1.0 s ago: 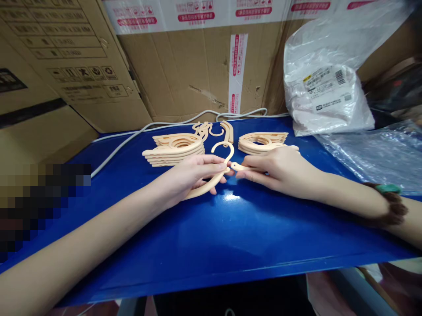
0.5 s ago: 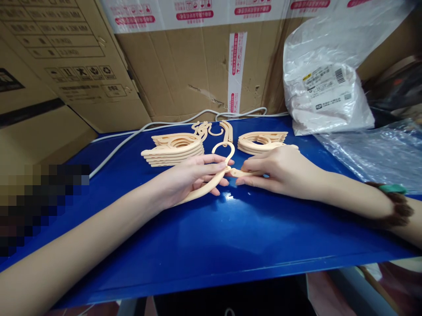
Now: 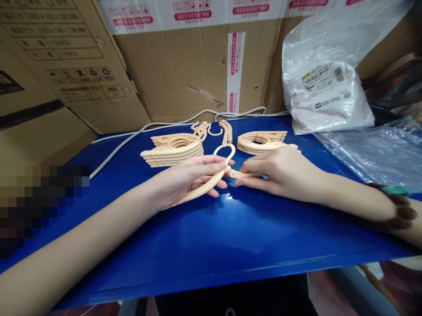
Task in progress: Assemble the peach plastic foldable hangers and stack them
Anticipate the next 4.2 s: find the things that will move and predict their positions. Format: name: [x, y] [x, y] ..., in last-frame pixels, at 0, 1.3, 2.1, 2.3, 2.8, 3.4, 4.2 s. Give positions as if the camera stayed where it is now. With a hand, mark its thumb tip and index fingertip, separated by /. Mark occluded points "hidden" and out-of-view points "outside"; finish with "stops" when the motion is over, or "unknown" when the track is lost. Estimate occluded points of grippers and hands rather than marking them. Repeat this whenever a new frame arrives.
peach curved hanger arm: [247, 175] [249, 177] [249, 176] [248, 176] [250, 178] [252, 166] [237, 151]
left hand: [229, 166]/[235, 165] [231, 172]/[233, 172] [233, 173]/[238, 173] [233, 174]/[239, 174] [236, 180]/[243, 186] [237, 181]/[238, 189] [238, 179]/[238, 188]
right hand: [238, 181]/[244, 180] [234, 181]/[251, 187] [235, 179]/[257, 190] [235, 179]/[258, 189] [235, 185]/[244, 189] [233, 181]/[244, 170] [236, 176]/[241, 160]

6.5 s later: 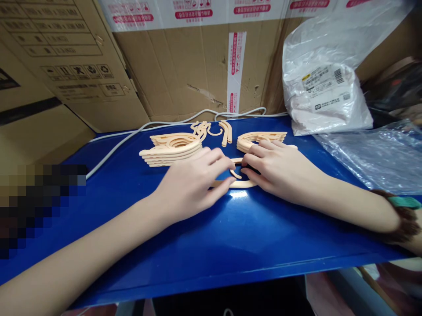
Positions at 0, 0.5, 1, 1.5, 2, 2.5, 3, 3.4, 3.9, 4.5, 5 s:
peach hanger arm with hook: [244, 183] [234, 184] [234, 190] [235, 190] [235, 190] [235, 190] [240, 168] [247, 162] [252, 148] [245, 177] [237, 197]
peach curved hanger arm: [240, 161] [237, 160] [241, 159] [242, 159] [242, 160] [244, 159] [260, 140] [261, 134] [273, 105] [250, 137] [246, 155]
small peach hanger clip piece: [200, 130] [200, 130] [200, 130] [203, 128] [201, 125] [197, 117] [250, 77] [230, 157] [220, 161] [221, 173] [220, 174]
left hand: [232, 178]/[230, 171] [197, 114]/[184, 117] [198, 136]/[191, 136] [210, 132]/[199, 135] [205, 136]/[198, 136] [203, 123]/[196, 128] [223, 107]/[209, 125] [213, 174]/[217, 181] [197, 174]/[210, 171] [200, 175]/[215, 165] [209, 181]/[213, 185]
right hand: [244, 168]/[248, 167] [230, 199]/[225, 188] [234, 197]/[230, 194] [235, 196]/[231, 195] [235, 196]/[231, 195] [235, 195]/[231, 194] [243, 173]/[240, 172] [248, 167]/[245, 165] [256, 147]/[259, 148] [246, 184]/[247, 185] [243, 202]/[245, 206]

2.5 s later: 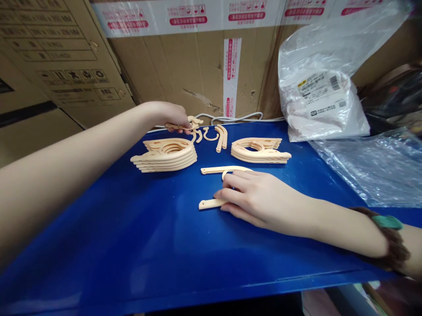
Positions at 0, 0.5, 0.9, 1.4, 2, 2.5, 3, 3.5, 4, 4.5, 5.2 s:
peach hanger arm with hook: [224, 200] [230, 178] [239, 170] [241, 158] [234, 187] [225, 208] [219, 218] [219, 207] [218, 206] [224, 200] [228, 184]
peach curved hanger arm: [234, 168] [251, 149] [252, 143] [261, 115] [239, 146] [236, 165] [229, 170] [233, 169] [234, 165] [239, 164] [241, 152]
small peach hanger clip piece: [189, 124] [219, 99] [218, 168] [211, 169] [212, 181] [209, 185] [197, 195] [203, 191] [202, 182] [208, 179] [207, 181]
left hand: [197, 129]/[190, 134] [205, 121]/[193, 137] [202, 183]/[206, 190] [187, 182]/[202, 178] [190, 183]/[207, 172] [197, 191]/[202, 195] [210, 202]/[192, 205] [203, 185]/[182, 202] [212, 187]/[188, 202] [202, 180]/[186, 203] [203, 185]/[193, 205]
right hand: [223, 206]/[221, 203] [232, 184]/[230, 181] [239, 176]/[236, 174] [245, 157]/[249, 158] [234, 194]/[236, 195] [230, 214]/[233, 218] [225, 222]/[225, 223] [222, 211]/[224, 209] [222, 212]/[218, 206] [227, 207]/[219, 199] [223, 190]/[225, 188]

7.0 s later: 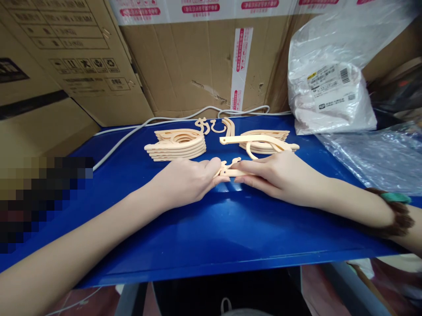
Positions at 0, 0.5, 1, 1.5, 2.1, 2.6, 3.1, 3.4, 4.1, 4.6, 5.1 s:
small peach hanger clip piece: [225, 166] [224, 167] [224, 165] [225, 166] [215, 166] [221, 167] [225, 165] stops
left hand: [228, 178]/[211, 174] [228, 178]/[212, 173] [225, 178]/[212, 176] [226, 178]/[211, 184] [225, 170]/[204, 179] [224, 177]/[208, 178] [229, 176]/[206, 175] [229, 177]/[208, 177] [221, 179]/[208, 182] [219, 178]/[206, 186] [220, 179]/[206, 186]
right hand: [239, 179]/[236, 176] [237, 178]/[234, 177] [238, 178]/[236, 176] [240, 175]/[240, 171] [243, 171]/[234, 165] [241, 175]/[234, 168] [240, 176]/[234, 176] [239, 179]/[236, 182] [240, 179]/[237, 178] stops

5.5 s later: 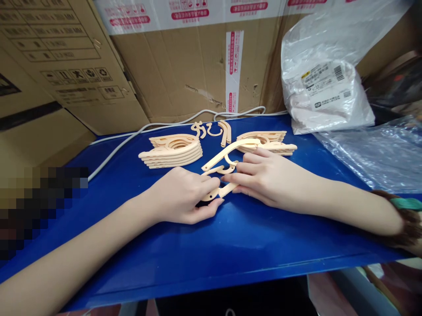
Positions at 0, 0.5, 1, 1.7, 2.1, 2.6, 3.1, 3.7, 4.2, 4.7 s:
peach hanger arm with hook: [232, 186] [233, 175] [240, 165] [251, 185] [253, 191] [253, 191] [252, 186] [251, 189] [249, 189] [249, 179]
peach curved hanger arm: [232, 147] [238, 140] [233, 141] [244, 134] [252, 132] [250, 138] [250, 139] [249, 141] [249, 141] [251, 136]
small peach hanger clip piece: [216, 175] [216, 173] [214, 173] [218, 172] [217, 172] [226, 175] [230, 167] [232, 177] [234, 178] [229, 174]
left hand: [216, 197]/[202, 202] [214, 184]/[204, 192] [212, 180]/[203, 185] [209, 200]/[212, 197] [205, 208]/[207, 207] [212, 193]/[226, 196] [213, 181]/[228, 183] [211, 195]/[228, 190] [220, 191]/[222, 191] [218, 180]/[225, 174]
right hand: [233, 188]/[226, 180] [237, 177]/[230, 169] [246, 150]/[240, 150] [250, 148]/[242, 148] [252, 144]/[247, 144] [252, 148]/[250, 151] [252, 150]/[253, 153] [251, 152]/[248, 154] [251, 152]/[247, 155] [252, 148]/[249, 150]

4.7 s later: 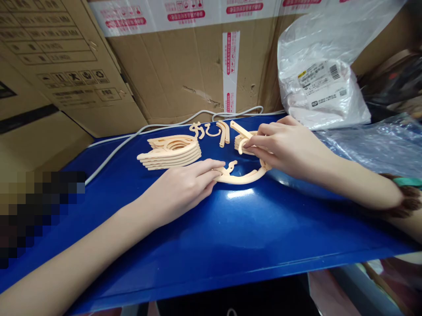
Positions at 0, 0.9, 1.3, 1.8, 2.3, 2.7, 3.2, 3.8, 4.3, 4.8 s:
peach hanger arm with hook: [248, 179] [245, 189] [243, 192] [240, 199] [239, 189] [234, 179] [213, 189] [199, 194] [200, 177] [201, 174]
peach curved hanger arm: [249, 136] [240, 155] [239, 159] [236, 166] [234, 155] [236, 153] [233, 168] [226, 182] [223, 191] [206, 228]
small peach hanger clip piece: [228, 175] [226, 175] [225, 178] [222, 179] [222, 171] [221, 158] [209, 153] [209, 155] [221, 163] [225, 162]
left hand: [217, 181]/[224, 174] [211, 178]/[221, 173] [211, 182]/[220, 177] [214, 176]/[216, 176] [214, 175]/[221, 161] [222, 169]/[215, 159] [220, 165]/[214, 149] [218, 171]/[219, 151] [210, 176]/[218, 155] [209, 172]/[212, 162]
right hand: [250, 148]/[247, 150] [243, 168]/[238, 170] [243, 171]/[239, 175] [239, 180]/[235, 181] [240, 175]/[233, 175] [237, 174]/[236, 178] [234, 194]/[217, 170] [239, 170]/[234, 163] [240, 170]/[242, 171] [247, 152]/[249, 153]

